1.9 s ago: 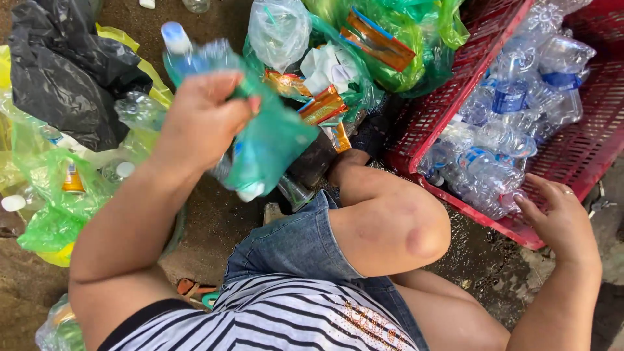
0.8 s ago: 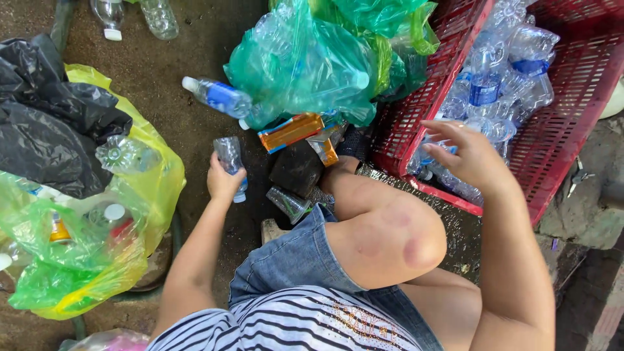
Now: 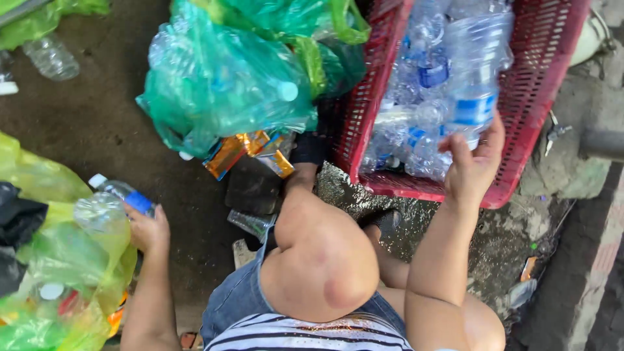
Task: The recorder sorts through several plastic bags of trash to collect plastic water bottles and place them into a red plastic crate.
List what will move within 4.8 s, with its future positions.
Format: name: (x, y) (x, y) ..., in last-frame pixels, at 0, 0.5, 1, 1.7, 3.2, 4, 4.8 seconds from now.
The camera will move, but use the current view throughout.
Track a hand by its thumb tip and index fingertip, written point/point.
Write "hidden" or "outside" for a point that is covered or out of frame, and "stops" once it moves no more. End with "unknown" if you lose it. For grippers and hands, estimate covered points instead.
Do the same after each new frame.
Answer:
small bottle with dark blue label: (127, 198) (222, 161) (472, 137) (448, 171) (407, 128) (439, 108) (439, 108)
clear bottle with light blue label: hidden hidden hidden hidden hidden (365, 157) (466, 116)
left hand: (161, 207)/(117, 202) (226, 192)/(197, 157) (380, 162)/(422, 139) (408, 177)/(447, 151) (274, 163)/(275, 159) (332, 164)/(360, 126) (285, 130)/(284, 128)
right hand: (452, 136)/(480, 109) (413, 149)/(399, 124) (449, 121)/(426, 127) (462, 144)/(429, 146) (400, 150)/(423, 109) (412, 146)/(385, 139) (316, 187)/(316, 159)

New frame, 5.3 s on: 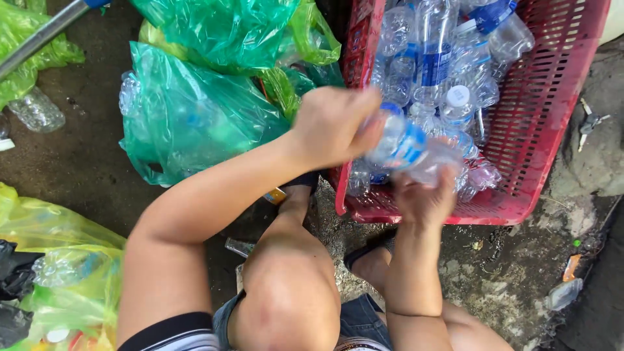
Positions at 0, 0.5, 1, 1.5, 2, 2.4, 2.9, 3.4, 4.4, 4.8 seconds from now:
clear bottle with light blue label: (409, 148) (451, 121) (406, 124) stops
Aquafina bottle with dark blue label: hidden hidden hidden (248, 153) (196, 188) (305, 178) (357, 94) (394, 108) (392, 66) (392, 66)
left hand: (382, 119)/(370, 108) (383, 115)/(376, 100) (255, 120)/(257, 105) (222, 170)/(221, 150) (173, 271)/(209, 225) (292, 239)/(312, 244) (326, 68)/(310, 43) (390, 120)/(404, 78) (209, 132)/(181, 106) (151, 109)/(156, 99)
right hand: (450, 169)/(441, 145) (442, 156)/(472, 140) (366, 172)/(382, 146) (288, 190)/(297, 150) (315, 171)/(297, 150) (382, 123)/(344, 129) (445, 104)/(426, 99) (412, 79)/(398, 71) (249, 123)/(251, 115) (261, 110)/(265, 105)

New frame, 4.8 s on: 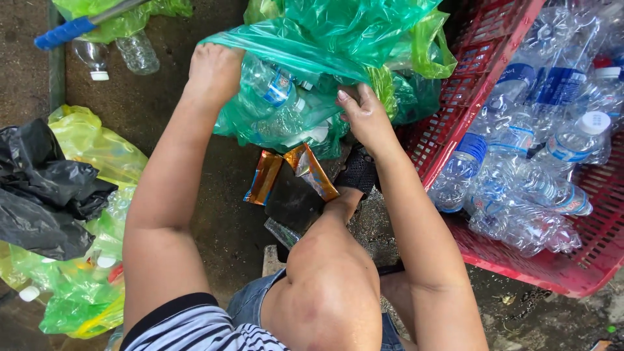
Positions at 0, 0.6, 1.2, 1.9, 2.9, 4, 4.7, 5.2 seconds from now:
green plastic bag of trash: (283, 93) (282, 84) (282, 84) (277, 86) (333, 107) (277, 97) (270, 96) (277, 104)
clear bottle with blue and pink label: (268, 83) (347, 152) (499, 136) (505, 138) (507, 105) stops
clear bottle with blue and pink label: hidden hidden hidden hidden (447, 195) (448, 178) stops
left hand: (227, 69)/(233, 60) (303, 202)/(341, 159) (508, 108)/(472, 97) (301, 152)/(299, 115) (446, 233)/(485, 230) (274, 95)/(284, 78) (287, 90)/(288, 65) (263, 120)/(271, 104)
right hand: (340, 94)/(343, 90) (392, 102)/(361, 124) (531, 179)/(558, 169) (482, 163)/(540, 122) (506, 165)/(471, 162) (473, 194)/(508, 164) (318, 135)/(341, 102) (330, 138)/(354, 89)

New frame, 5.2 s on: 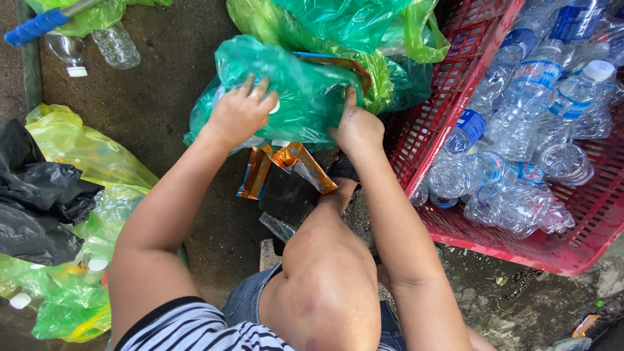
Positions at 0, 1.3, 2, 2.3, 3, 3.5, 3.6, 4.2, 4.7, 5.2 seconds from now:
green plastic bag of trash: (278, 98) (253, 112) (270, 59) (253, 107) (229, 135) (253, 97) (255, 93) (238, 99) (260, 108) (269, 89)
clear bottle with light blue label: hidden hidden hidden (291, 135) (545, 219) (462, 222) (451, 222) stops
orange foil wrapper: (307, 167) (307, 167) (307, 167) (307, 167) (307, 167) (307, 167) (307, 167) (295, 139) (303, 166) hidden
left hand: (263, 114)/(271, 97) (316, 134)/(319, 117) (308, 89)/(317, 77) (299, 126)/(289, 113) (491, 92)/(491, 85) (255, 93)/(195, 17) (245, 125)/(195, 61) (213, 116)/(211, 104) (235, 129)/(209, 105) (301, 140)/(298, 126)
right hand: (332, 135)/(358, 84) (335, 103)/(364, 64) (330, 142)/(339, 96) (331, 143)/(328, 105) (533, 267)/(610, 252) (415, 191)/(475, 144) (327, 171)/(341, 103) (298, 102)/(305, 72) (279, 149)/(300, 97) (293, 109)/(294, 107)

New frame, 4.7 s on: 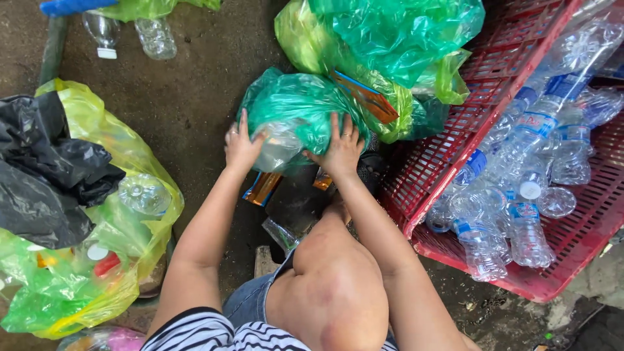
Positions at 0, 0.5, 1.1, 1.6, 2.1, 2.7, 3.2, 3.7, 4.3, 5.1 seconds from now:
green plastic bag of trash: (297, 117) (316, 100) (537, 105) outside hidden outside (480, 6) (480, 26) (609, 53) (389, 50)
empty green plastic bag: (400, 37) (400, 37) (413, 1) outside (308, 38) (270, 61) stops
orange fruit: hidden hidden hidden hidden hidden hidden hidden (368, 88) (380, 126) (363, 124)
left hand: (262, 135)/(242, 109) (336, 152)/(335, 138) outside outside (328, 51)/outside (391, 33)/(388, 4) (389, 57)/(398, 12) (354, 112)/(378, 71) (383, 152)/(385, 112) (354, 109)/(368, 80)
right hand: (304, 159)/(333, 112) (325, 122)/(322, 120) (578, 129)/(584, 56) unknown

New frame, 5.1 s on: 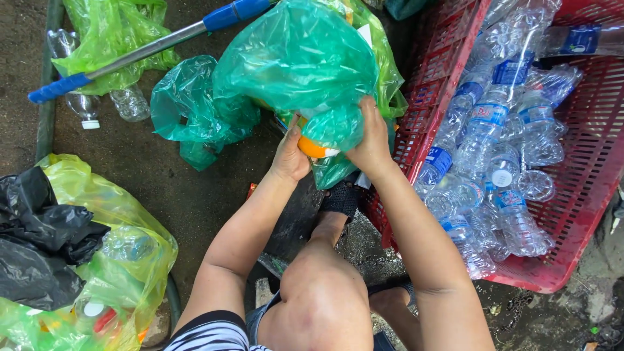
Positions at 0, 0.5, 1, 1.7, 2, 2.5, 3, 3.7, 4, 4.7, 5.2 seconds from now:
green plastic bag of trash: (302, 78) (373, 75) (305, 79) (379, 85) (435, 81) (504, 74) (474, 91) (377, 97) (345, 75) (319, 91) (262, 85)
empty green plastic bag: (200, 109) (200, 109) (200, 109) (200, 109) (200, 109) (200, 109) (200, 109) (200, 109) (200, 109) (200, 109) (222, 137)
lime green plastic bag of trash: (375, 63) (375, 63) (375, 63) (375, 63) (293, 60) (310, 66) (283, 74) (260, 75) (266, 66) (282, 80) (305, 67)
orange fruit: (314, 141) (288, 138) (297, 136) (283, 182) (278, 202) stops
orange foil wrapper: hidden hidden hidden hidden (429, 155) (513, 177) (486, 204) hidden hidden hidden hidden
left hand: (296, 130)/(308, 104) (271, 141)/(281, 104) (284, 122)/(298, 112) (320, 215)/(314, 191) (316, 92)/(312, 83) (328, 79)/(329, 76) (277, 135)/(281, 108) (278, 115)/(284, 81) (319, 137)/(326, 109) (242, 57)/(241, 61) (298, 148)/(261, 116)
right hand: (336, 135)/(356, 98) (378, 115)/(400, 94) (334, 141)/(349, 102) (393, 115)/(416, 86) (490, 98)/(498, 79) (477, 120)/(488, 101) (444, 144)/(456, 124) (357, 158)/(359, 130) (289, 111)/(286, 91) (367, 157)/(404, 109) (392, 36)/(385, 43)

